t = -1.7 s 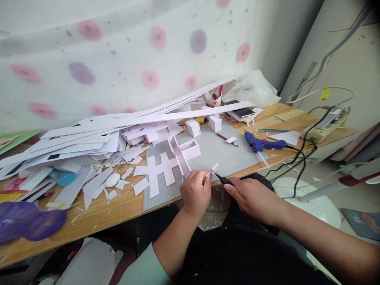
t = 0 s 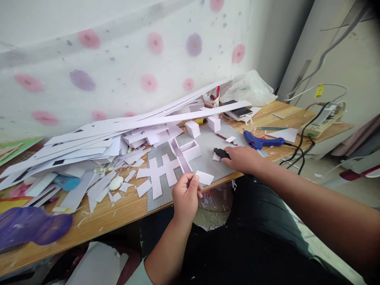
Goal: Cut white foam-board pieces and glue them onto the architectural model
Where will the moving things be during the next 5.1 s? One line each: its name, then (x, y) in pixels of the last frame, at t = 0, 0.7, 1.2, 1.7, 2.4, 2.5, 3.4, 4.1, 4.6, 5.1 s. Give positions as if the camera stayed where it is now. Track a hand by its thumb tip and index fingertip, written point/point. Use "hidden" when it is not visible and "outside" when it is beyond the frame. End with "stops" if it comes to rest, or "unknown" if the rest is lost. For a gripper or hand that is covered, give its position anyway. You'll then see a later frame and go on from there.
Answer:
small white foam-board rectangle: (204, 178) (192, 183) (187, 167) (186, 169) (192, 193) (197, 192) (203, 196) (210, 205) stops
black utility knife: (233, 160) (224, 161) (224, 161) (224, 161) (224, 161) (224, 161) (230, 188) (227, 206) stops
left hand: (197, 175)/(199, 181) (184, 183)/(185, 187) (177, 179)/(183, 170) (173, 181)/(185, 171) (189, 211)/(193, 179) (200, 208)/(197, 178) (212, 209)/(200, 182) (219, 223)/(208, 191) (220, 225)/(209, 193) (219, 227)/(210, 196)
right hand: (223, 159)/(225, 156) (195, 188)/(191, 183) (191, 159)/(189, 163) (187, 162)/(188, 169) (196, 188)/(198, 186) (197, 191)/(200, 189) (228, 196)/(218, 181) (226, 217)/(218, 206) (229, 224)/(220, 212) (227, 222)/(219, 210)

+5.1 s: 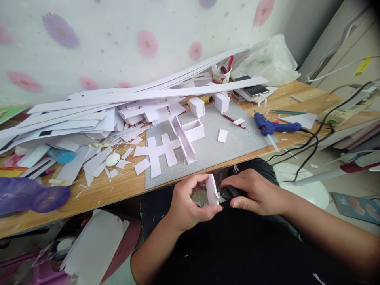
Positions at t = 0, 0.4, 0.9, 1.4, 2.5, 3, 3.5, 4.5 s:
small white foam-board rectangle: (212, 191) (212, 194) (213, 199) (213, 200) (214, 190) (211, 198) (213, 199) (214, 196)
black utility knife: (235, 193) (233, 192) (234, 192) (234, 190) (231, 179) (231, 183) (228, 196) (231, 190)
left hand: (220, 210)/(212, 179) (221, 214)/(213, 182) (223, 219)/(214, 187) (223, 221)/(213, 188) (221, 206)/(205, 173) (228, 224)/(213, 185) (219, 212)/(214, 186) (221, 213)/(212, 185)
right hand: (230, 207)/(220, 194) (230, 205)/(220, 192) (229, 203)/(223, 194) (229, 199)/(221, 191) (213, 188)/(220, 189) (217, 193)/(219, 194) (229, 191)/(230, 192) (229, 186)/(232, 187)

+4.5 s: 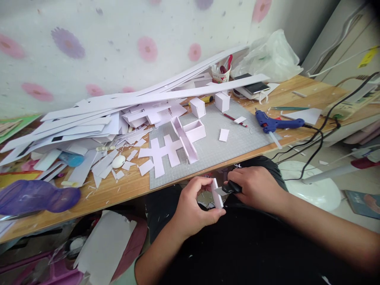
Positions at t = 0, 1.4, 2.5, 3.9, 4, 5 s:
small white foam-board rectangle: (217, 194) (214, 194) (210, 189) (202, 185) (202, 185) (200, 183)
black utility knife: (232, 188) (238, 173) (232, 187) (234, 193) (235, 194) (232, 197)
left hand: (223, 211)/(214, 183) (222, 216)/(213, 182) (223, 208)/(204, 176) (217, 206)/(193, 175) (217, 206)/(193, 175) (214, 203)/(191, 175)
right hand: (232, 184)/(234, 185) (225, 177)/(231, 184) (220, 189)/(223, 191) (217, 202)/(217, 205) stops

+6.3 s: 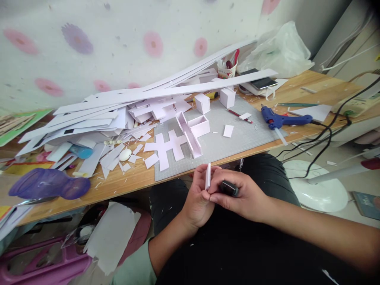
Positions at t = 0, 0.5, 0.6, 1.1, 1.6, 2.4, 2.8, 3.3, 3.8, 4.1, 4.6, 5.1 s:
small white foam-board rectangle: (208, 177) (208, 177) (209, 176) (206, 177) (209, 180) (212, 182) (208, 179) (197, 177) (201, 174) (199, 175) (206, 174) (215, 167)
black utility knife: (229, 188) (230, 189) (230, 189) (239, 179) (229, 189) (230, 176) (234, 144) (230, 123) (238, 125) stops
blue hot glue gun: (278, 120) (278, 120) (278, 120) (278, 120) (278, 120) (278, 120) (278, 120) (278, 120) (275, 119) (294, 115) (230, 155) (235, 147)
left hand: (207, 195)/(208, 167) (209, 194)/(205, 167) (211, 194)/(205, 167) (215, 195)/(199, 167) (219, 201)/(204, 169) (222, 202)/(208, 170) (219, 190)/(202, 168) (204, 185)/(189, 168) (205, 178)/(195, 165) (200, 173)/(193, 165) (206, 171)/(197, 169) (201, 169)/(200, 167)
right hand: (209, 196)/(214, 196) (211, 194)/(220, 197) (212, 195)/(221, 198) (225, 184)/(226, 186) (222, 189)/(223, 189) (224, 178)/(222, 178) (227, 148)/(228, 141) (228, 121)/(227, 110) (284, 127)/(278, 115) (278, 129)/(279, 120) (220, 172)/(221, 168) (222, 166)/(222, 153)

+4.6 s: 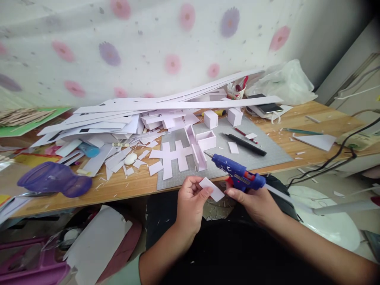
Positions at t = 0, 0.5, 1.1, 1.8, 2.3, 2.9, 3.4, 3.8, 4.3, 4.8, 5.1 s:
small white foam-board rectangle: (211, 189) (221, 183) (230, 178) (222, 190) (206, 182) (205, 183) (202, 182) (200, 181) stops
blue hot glue gun: (239, 173) (244, 166) (254, 165) (246, 172) (249, 186) (247, 191) (249, 191) (252, 190) (258, 188) stops
left hand: (212, 186)/(202, 182) (207, 183)/(205, 180) (211, 189)/(206, 181) (215, 188)/(214, 189) (199, 182)/(200, 184) (198, 183)/(201, 184) (193, 182)/(198, 182) (188, 182)/(193, 181) (192, 180)/(190, 183) stops
right hand: (226, 189)/(227, 185) (228, 183)/(229, 170) (236, 177)/(237, 166) (229, 190)/(229, 175) (241, 201)/(236, 199) (235, 206)/(241, 208) (237, 204)/(236, 200) (239, 203)/(243, 203) (243, 200)/(240, 201) (243, 201)/(247, 207) (242, 203)/(246, 207)

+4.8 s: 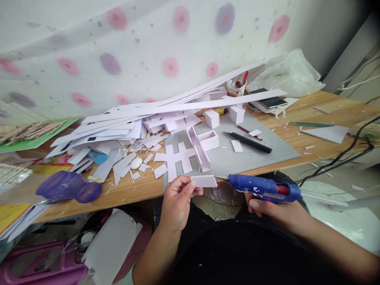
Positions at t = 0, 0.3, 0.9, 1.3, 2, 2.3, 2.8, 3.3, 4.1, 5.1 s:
small white foam-board rectangle: (204, 181) (203, 180) (203, 176) (206, 174) (204, 175) (203, 176) (204, 179) (199, 186) (208, 183) (204, 156)
blue hot glue gun: (264, 188) (262, 190) (261, 191) (251, 201) (259, 197) (262, 196) (316, 146) (282, 136) (283, 140) (283, 140)
left hand: (195, 182)/(195, 186) (195, 181)/(192, 186) (197, 182)/(193, 186) (202, 181)/(197, 190) (202, 182)/(195, 191) (201, 182)/(195, 189) (196, 182)/(193, 191) (193, 183)/(188, 183) (212, 185)/(212, 186) (199, 156)/(201, 158)
right hand: (248, 201)/(253, 207) (248, 203)/(252, 207) (246, 203)/(249, 201) (238, 206)/(243, 210) (243, 199)/(248, 205) (246, 196)/(253, 203) (295, 152)/(295, 150) (304, 138)/(287, 131) (221, 186)/(212, 185) (208, 149)/(212, 148)

